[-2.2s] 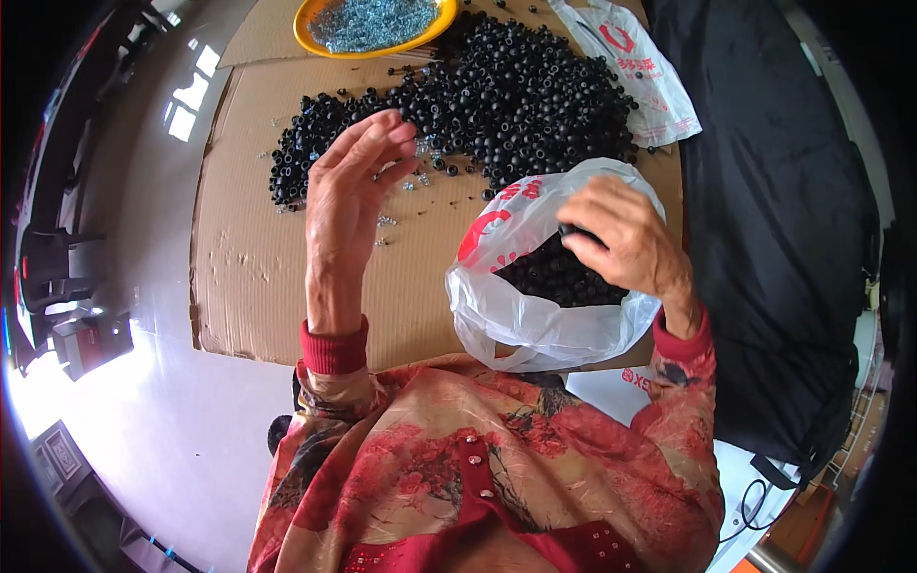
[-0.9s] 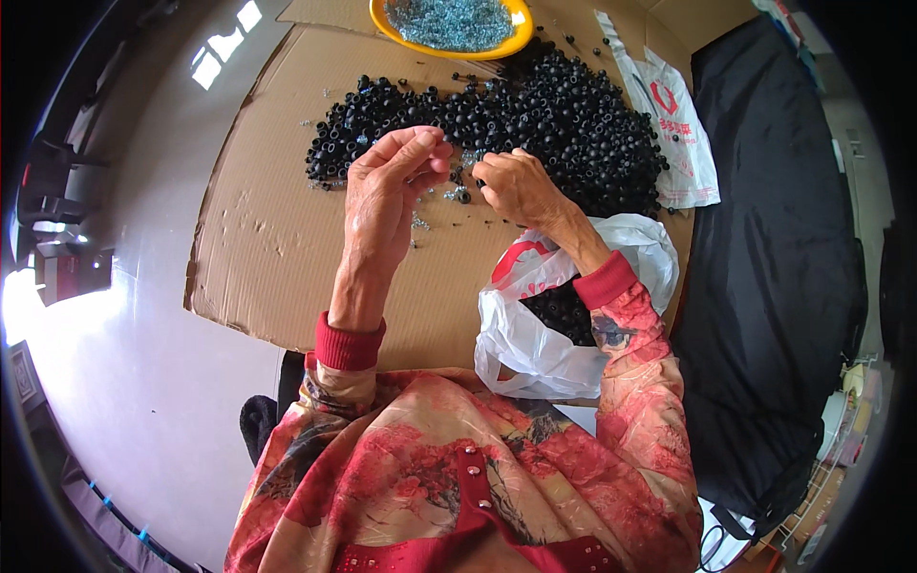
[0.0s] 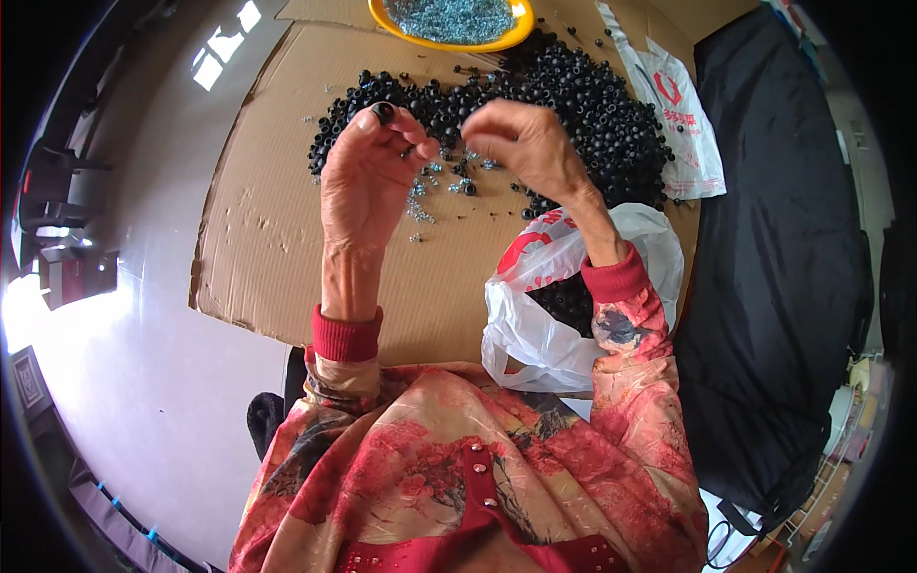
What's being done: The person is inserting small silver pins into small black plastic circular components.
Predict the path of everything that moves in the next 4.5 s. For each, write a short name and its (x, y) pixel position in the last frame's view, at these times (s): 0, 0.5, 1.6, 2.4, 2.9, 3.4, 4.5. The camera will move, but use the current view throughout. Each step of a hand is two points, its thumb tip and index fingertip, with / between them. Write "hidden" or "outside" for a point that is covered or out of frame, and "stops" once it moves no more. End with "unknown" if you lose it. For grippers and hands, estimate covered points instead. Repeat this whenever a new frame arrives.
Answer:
black plastic round component: (383, 112) (386, 109) (427, 116) (474, 118) (431, 105) (430, 102) (481, 117)
left hand: (362, 114)/(389, 112) (360, 114)/(389, 113) (406, 121)/(439, 115) (460, 127)/(480, 110) (407, 110)/(433, 101) (409, 107)/(433, 97) (460, 121)/(486, 111)
right hand: (470, 146)/(467, 132) (455, 215)/(447, 209) (495, 170)/(506, 162) (486, 120)/(481, 105) (534, 188)/(534, 189) (516, 184)/(521, 185) (518, 122)/(514, 98)

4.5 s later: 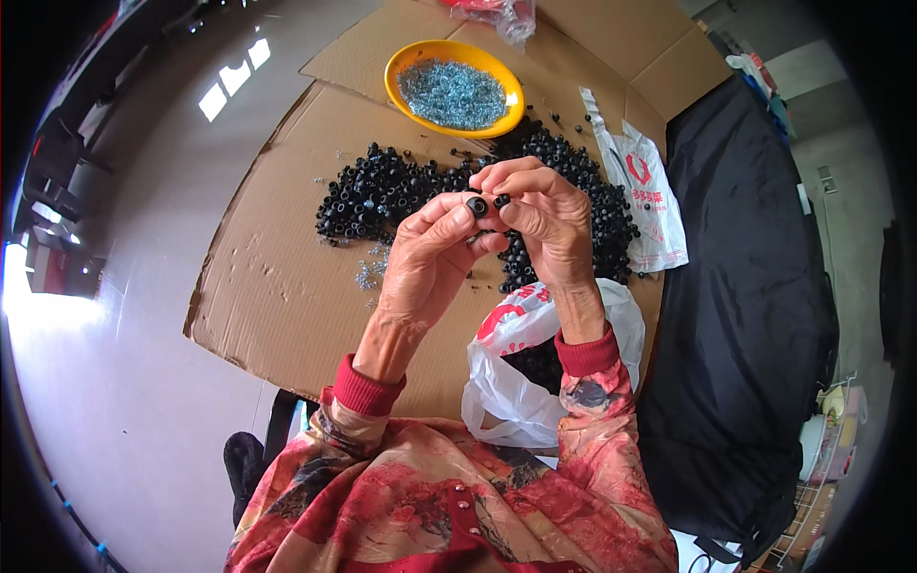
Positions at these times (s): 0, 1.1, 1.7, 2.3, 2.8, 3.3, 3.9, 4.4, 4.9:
black plastic round component: (477, 206) (479, 206) (481, 207) (476, 203) (482, 202) (486, 207) (494, 214) (497, 218) (504, 224)
small black plastic cap: (502, 202) (490, 204) (490, 202) (484, 195) (490, 197) (497, 202) (505, 210) (507, 212) (514, 217)
left hand: (460, 209)/(481, 202) (469, 213)/(479, 201) (467, 213)/(478, 206) (460, 212)/(470, 201) (469, 213)/(475, 201) (466, 215)/(478, 203) (473, 220)/(486, 209) (477, 222)/(493, 212) (482, 227)/(501, 216)
right hand: (506, 213)/(505, 193) (502, 206)/(497, 193) (497, 202)/(490, 191) (490, 194)/(489, 189) (498, 200)/(502, 188) (504, 206)/(504, 197) (513, 221)/(511, 208) (515, 220)/(512, 209) (525, 219)/(523, 211)

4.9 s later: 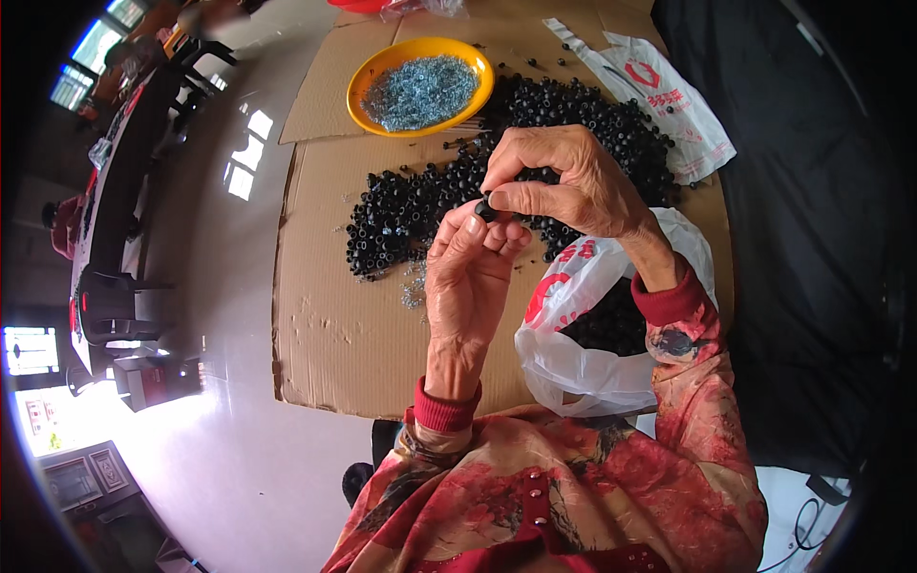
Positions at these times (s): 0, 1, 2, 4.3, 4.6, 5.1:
black plastic round component: (484, 211) (479, 207) (557, 221) hidden hidden hidden
left hand: (464, 224)/(481, 202) (462, 221)/(475, 205) (430, 202)/(452, 184) (374, 228)/(393, 218) (384, 224)/(401, 212) (381, 225)/(396, 212)
right hand: (500, 198)/(496, 189) (497, 216)/(481, 189) (566, 232)/(567, 211) (489, 233)/(487, 226) (501, 245)/(507, 241) (526, 227)/(523, 225)

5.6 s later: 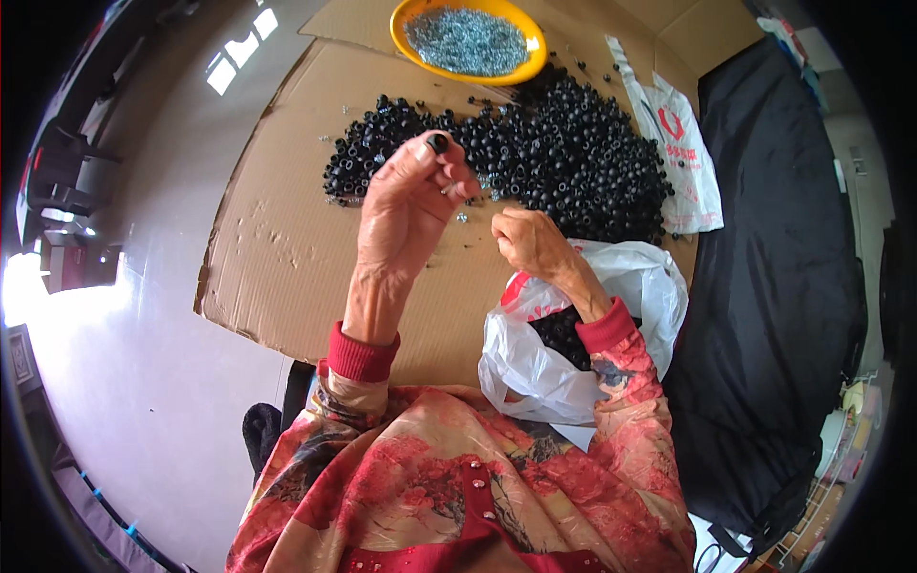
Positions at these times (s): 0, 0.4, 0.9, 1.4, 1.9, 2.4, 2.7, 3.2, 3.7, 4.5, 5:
black plastic round component: (437, 143) (482, 137) (503, 139) (488, 139) (494, 167) (449, 132) (422, 133) (417, 131) (405, 128) (407, 130) (463, 142)
left hand: (418, 147)/(444, 136) (458, 141)/(487, 132) (481, 145)/(505, 131) (469, 149)/(497, 128) (473, 165)/(497, 156) (426, 137)/(449, 132) (399, 136)/(428, 132) (397, 135)/(423, 128) (384, 136)/(407, 128) (386, 136)/(409, 129) (446, 145)/(465, 136)
right hand: (505, 235)/(505, 235) (558, 148)/(559, 138) (516, 140)/(515, 125) (500, 162)/(498, 142) (505, 181)/(504, 151) (673, 54)/(752, 16) (556, 144)/(557, 124) (514, 206)/(506, 186) (500, 200)/(481, 173) (480, 204)/(481, 203) (540, 147)/(530, 133)

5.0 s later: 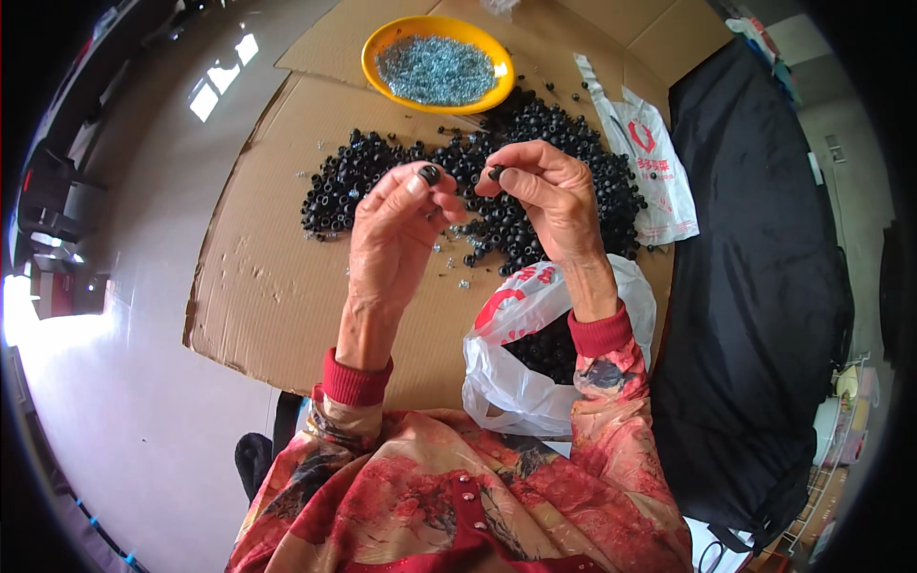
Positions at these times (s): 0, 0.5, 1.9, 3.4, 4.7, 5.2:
black plastic round component: (430, 175) (460, 191) (470, 192) (485, 199) (490, 209) (535, 195)
small black plastic cap: (496, 173) (528, 166) (476, 183) (494, 189) hidden hidden
left hand: (413, 179)/(432, 168) (438, 197)/(466, 186) (457, 202)/(470, 186) (457, 208)/(470, 184) (473, 212)/(487, 196) (460, 202)/(482, 192)
right hand: (504, 174)/(495, 161) (536, 171)/(528, 149) (484, 181)/(481, 172) (502, 220)/(509, 182) (503, 225)/(508, 207) (539, 208)/(556, 186)

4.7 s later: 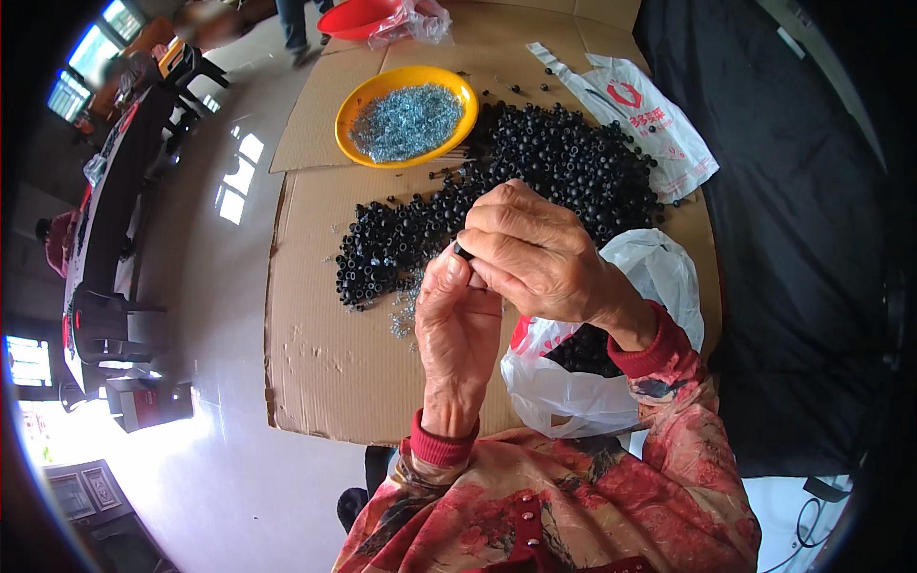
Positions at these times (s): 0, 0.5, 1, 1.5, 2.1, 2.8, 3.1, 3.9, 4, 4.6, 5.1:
black plastic round component: (463, 249) (501, 219) hidden hidden hidden hidden hidden hidden hidden hidden hidden
black plastic round component: hidden hidden hidden hidden (498, 249) (426, 252) (393, 238) (428, 239) (435, 239) (418, 245) (392, 246)
left hand: (451, 257)/(461, 237) (443, 250)/(462, 232) (482, 246)/(494, 231) (388, 247)/(404, 233) (412, 241)/(426, 232) (410, 255)/(436, 228) (377, 248)/(387, 238) (410, 248)/(424, 235) (417, 248)/(431, 235) (404, 253)/(415, 238) (380, 255)/(394, 243)
right hand: (480, 258)/(468, 245) (512, 228)/(514, 203) (582, 267)/(581, 252) (542, 288)/(542, 279) (504, 262)/(491, 242) (437, 265)/(419, 241) (483, 280)/(484, 273) (456, 226)/(445, 216) (444, 231)/(434, 224) (426, 251)/(417, 233) (473, 226)/(470, 220)

